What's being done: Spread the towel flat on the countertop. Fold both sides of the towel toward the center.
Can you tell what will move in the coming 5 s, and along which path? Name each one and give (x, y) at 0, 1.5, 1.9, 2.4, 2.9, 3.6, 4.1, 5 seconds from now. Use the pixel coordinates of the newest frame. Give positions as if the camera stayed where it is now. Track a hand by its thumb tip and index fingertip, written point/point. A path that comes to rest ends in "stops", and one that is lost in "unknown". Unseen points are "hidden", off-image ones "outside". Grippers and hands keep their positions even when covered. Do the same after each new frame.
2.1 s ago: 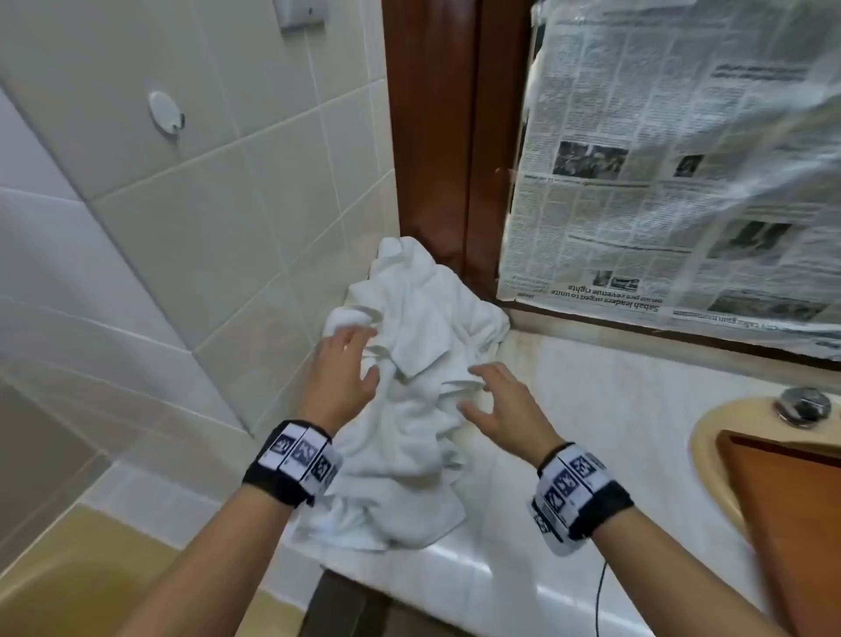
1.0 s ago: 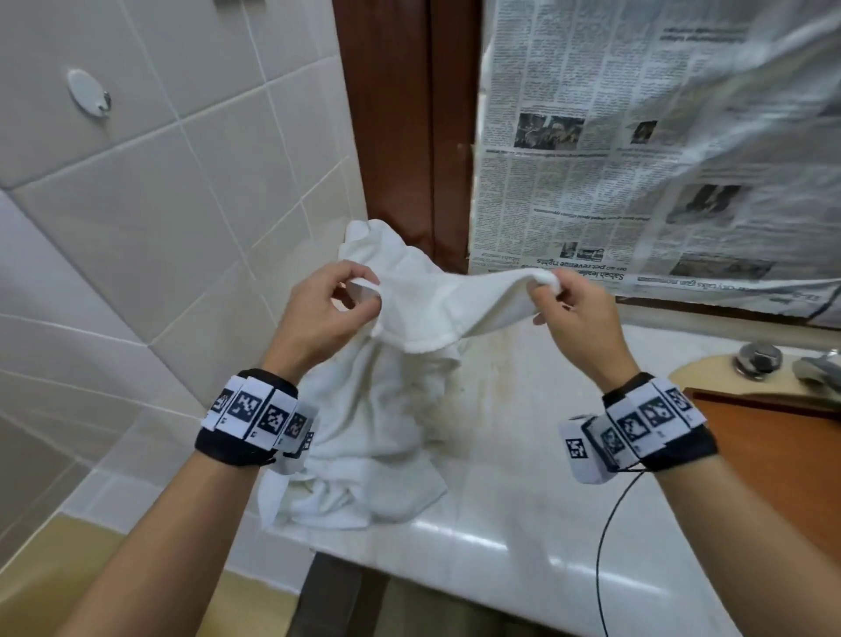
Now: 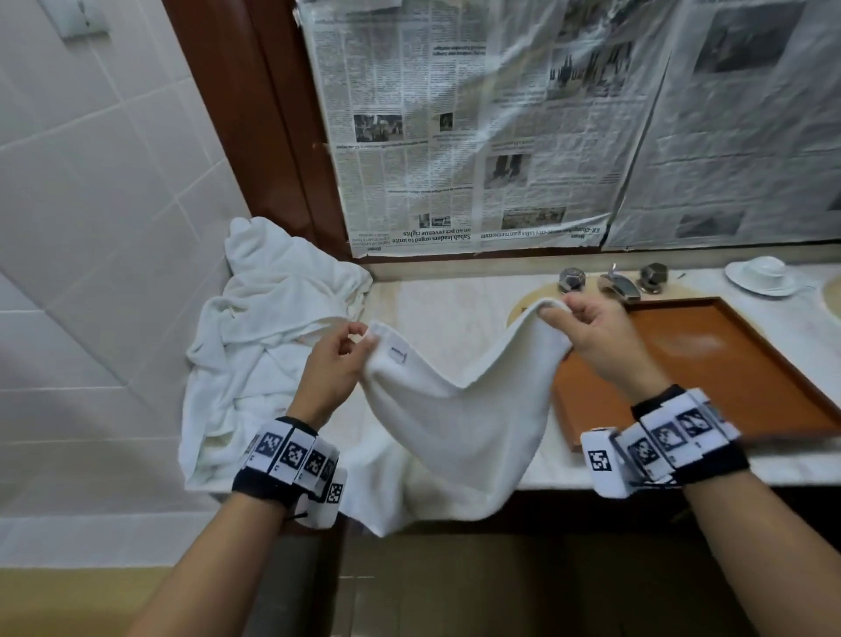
small white hand towel: (453, 433) (436, 424) (446, 422) (438, 388) (443, 378) (441, 375) (437, 381) (447, 382)
left hand: (375, 334)/(373, 336) (333, 313)/(335, 315) (340, 319)/(341, 324) (352, 289)/(351, 294) (369, 287)/(368, 290) (379, 293)/(376, 297) (429, 315)/(429, 304) (431, 308)/(429, 300)
right hand: (542, 309)/(555, 331) (547, 321)/(549, 330) (541, 313)/(545, 320) (520, 283)/(523, 289) (506, 276)/(507, 279) (498, 285)/(494, 288) (437, 316)/(441, 304) (492, 335)/(505, 327)

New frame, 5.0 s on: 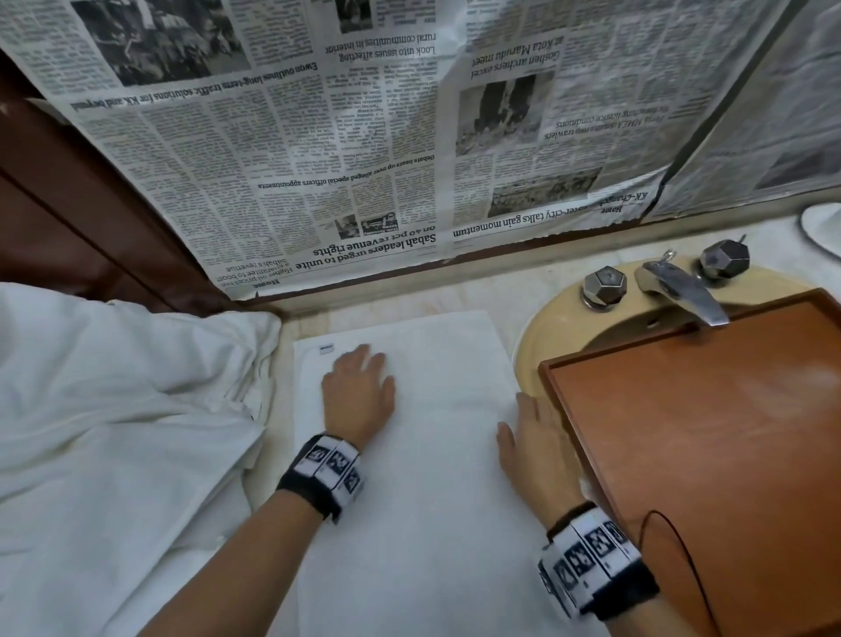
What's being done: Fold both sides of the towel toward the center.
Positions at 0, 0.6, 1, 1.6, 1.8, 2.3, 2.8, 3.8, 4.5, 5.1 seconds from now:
small white hand towel: (427, 499) (427, 499) (442, 492) (385, 515) (362, 526) (374, 528) (381, 502) (418, 504) (418, 504) (418, 516)
left hand: (390, 378)/(382, 355) (487, 355)/(493, 351) (478, 346)/(485, 344) (390, 341)/(398, 334) (306, 368)/(318, 363) (294, 392)/(297, 367) (324, 400)/(310, 370) (361, 411)/(346, 379) (347, 454)/(337, 419) (364, 507)/(371, 502)
right hand: (503, 428)/(518, 401) (518, 434)/(525, 410) (520, 455)/(525, 447) (423, 438)/(430, 442) (327, 451)/(333, 444) (311, 479)/(315, 484) (348, 395)/(353, 361) (422, 420)/(426, 378) (427, 435)/(431, 396) (425, 560)/(431, 560)

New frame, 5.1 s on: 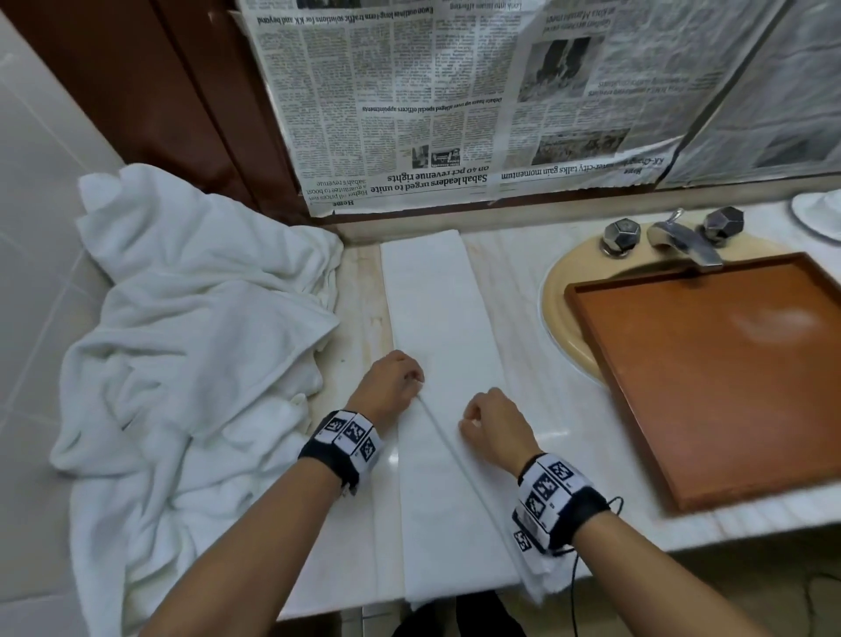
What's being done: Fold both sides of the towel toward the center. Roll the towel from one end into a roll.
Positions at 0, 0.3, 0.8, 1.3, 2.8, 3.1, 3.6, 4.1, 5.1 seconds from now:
small white hand towel: (449, 414) (451, 397) (447, 412) (437, 419) (465, 393) (466, 398) (465, 406) (465, 414) (465, 419)
left hand: (415, 383)/(420, 381) (401, 386)/(408, 385) (398, 403)/(397, 386) (411, 400)/(405, 372) (422, 342)/(415, 316) (441, 386)/(442, 371) (439, 406)/(444, 392) (407, 431)/(417, 419) (429, 435)/(428, 394)
right hand: (466, 420)/(469, 423) (431, 428)/(438, 434) (399, 451)/(408, 457) (447, 421)/(446, 394) (475, 322)/(475, 296) (501, 393)/(501, 375) (496, 430)/(503, 432) (437, 524)/(437, 517) (500, 427)/(494, 393)

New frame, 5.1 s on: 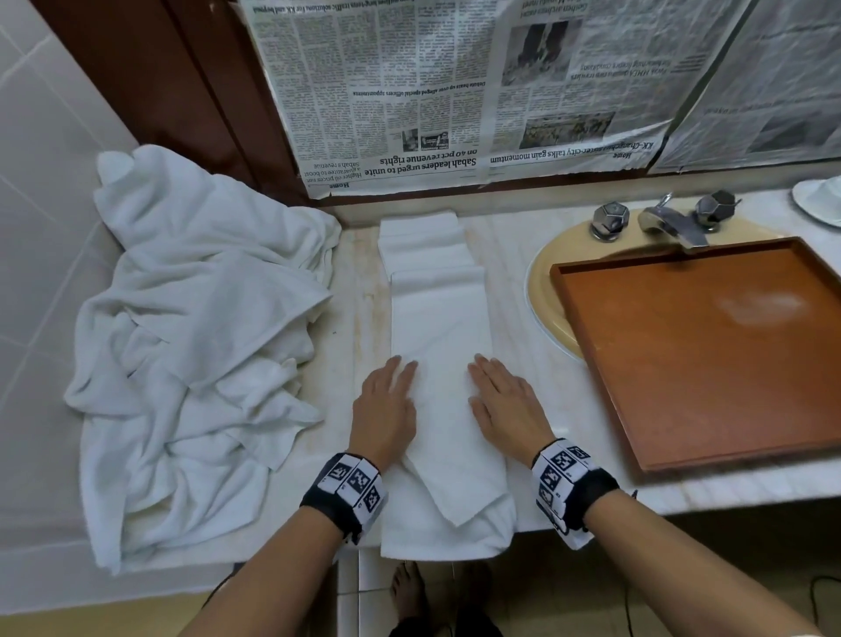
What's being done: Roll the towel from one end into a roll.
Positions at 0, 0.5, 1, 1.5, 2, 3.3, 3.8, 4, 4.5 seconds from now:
small white hand towel: (444, 387) (450, 353) (452, 331) (449, 333) (450, 344) stops
left hand: (408, 400)/(409, 363) (434, 348)/(412, 315) (426, 327)/(419, 314) (422, 403)/(432, 400) (427, 443)/(436, 441) (438, 481)/(431, 454) (423, 445)/(427, 432) (424, 445)/(422, 447) (450, 477)/(443, 454)
right hand: (475, 395)/(474, 364) (471, 343)/(471, 314) (489, 325)/(489, 307) (512, 412)/(507, 404) (504, 460)/(494, 438) (493, 476)/(491, 462) (495, 452)/(491, 442) (499, 441)/(489, 430) (507, 484)/(498, 469)

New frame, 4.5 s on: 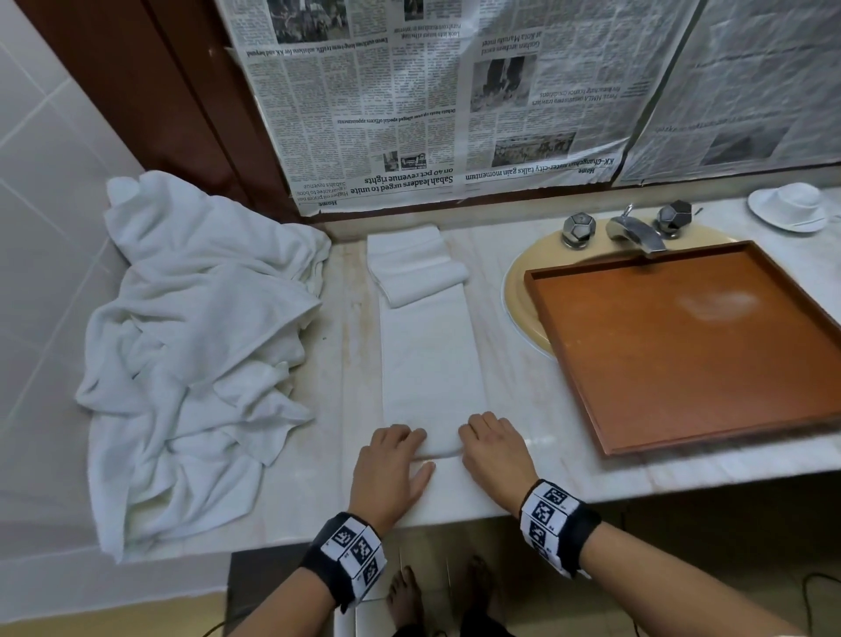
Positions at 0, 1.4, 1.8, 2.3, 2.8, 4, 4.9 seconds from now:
small white hand towel: (430, 344) (431, 343) (429, 347) (433, 353) (430, 364) (426, 354) (428, 348)
left hand: (430, 466)/(424, 446) (406, 432)/(405, 419) (406, 427)/(407, 423) (417, 440)/(409, 445) (416, 453)/(401, 444) (415, 431)/(407, 424) (415, 422)/(404, 409)
right hand: (485, 473)/(475, 459) (479, 420)/(477, 411) (479, 452)/(478, 434) (479, 435)/(475, 429) (473, 475)/(472, 454) (476, 443)/(461, 430) (458, 451)/(453, 416)

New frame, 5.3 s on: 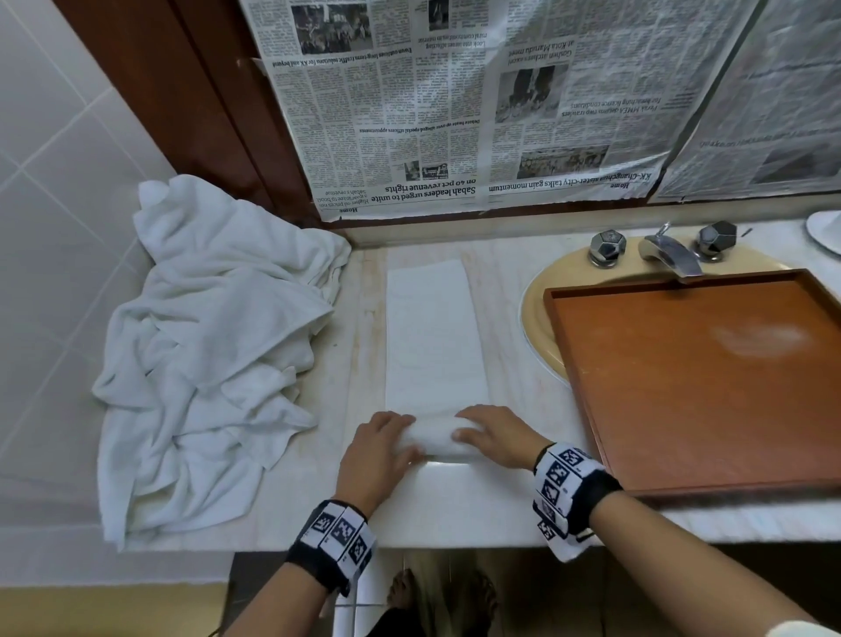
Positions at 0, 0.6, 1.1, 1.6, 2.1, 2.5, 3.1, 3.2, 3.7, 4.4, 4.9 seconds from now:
small white hand towel: (435, 370) (428, 359) (431, 355) (431, 365) (431, 369) (430, 373) (428, 382) (428, 385) (433, 396) (432, 401) (430, 404)
left hand: (419, 446)/(413, 417) (423, 435)/(412, 396) (419, 415)/(403, 379) (421, 400)/(412, 383) (427, 410)/(417, 388) (429, 431)/(418, 384) (433, 428)/(415, 389) (436, 438)/(419, 393) (430, 437)/(414, 420) (431, 430)/(419, 394) (433, 410)/(418, 401)
right hand: (454, 432)/(454, 414) (443, 420)/(447, 411) (442, 417)/(450, 397) (444, 437)/(456, 404) (452, 407)/(457, 391) (441, 420)/(448, 393) (450, 425)/(453, 392) (445, 433)/(454, 397) (438, 436)/(445, 403) (443, 434)/(448, 400) (442, 445)/(452, 401)

